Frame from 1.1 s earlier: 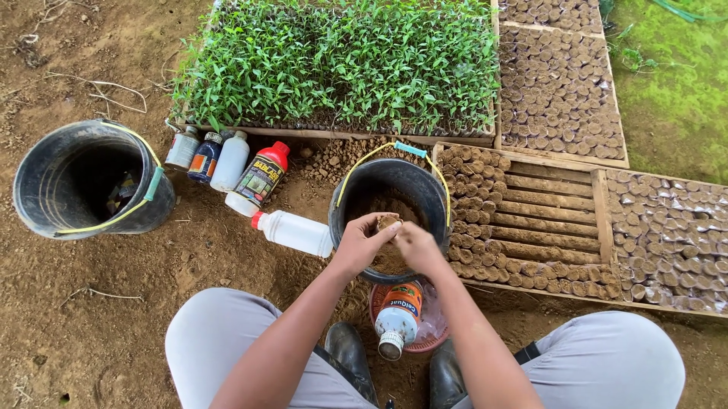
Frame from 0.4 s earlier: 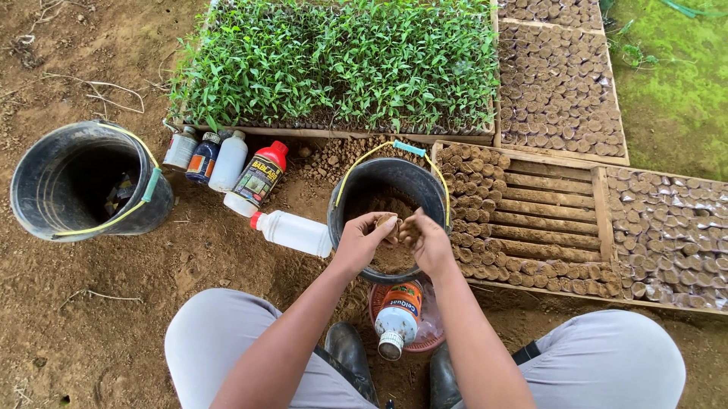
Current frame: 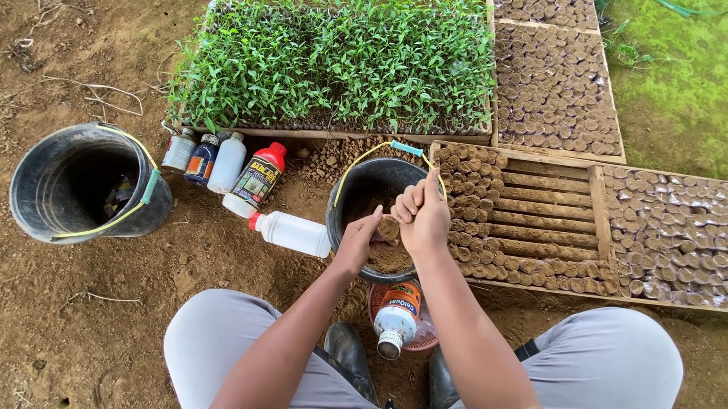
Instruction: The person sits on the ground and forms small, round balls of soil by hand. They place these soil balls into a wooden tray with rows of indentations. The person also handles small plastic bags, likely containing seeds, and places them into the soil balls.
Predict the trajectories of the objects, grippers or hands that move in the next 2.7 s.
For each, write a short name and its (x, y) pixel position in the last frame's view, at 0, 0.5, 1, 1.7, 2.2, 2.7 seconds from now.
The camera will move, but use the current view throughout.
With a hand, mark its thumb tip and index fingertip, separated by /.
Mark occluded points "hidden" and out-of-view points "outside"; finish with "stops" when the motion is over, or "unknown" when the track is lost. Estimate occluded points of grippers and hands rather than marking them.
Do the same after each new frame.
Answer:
small soil-filled plastic bag: (388, 229) (387, 226) (389, 228) (411, 244) (474, 242) (486, 242)
left hand: (380, 211)/(396, 215) (391, 227)/(394, 218) (386, 217)/(392, 215) (412, 205)/(419, 203) (448, 262)/(434, 240) (414, 285)/(408, 256)
right hand: (442, 170)/(422, 203) (455, 185)/(442, 217) (404, 210)/(395, 233) (419, 265)/(409, 234) (471, 249)/(468, 241) (486, 244)/(489, 236)

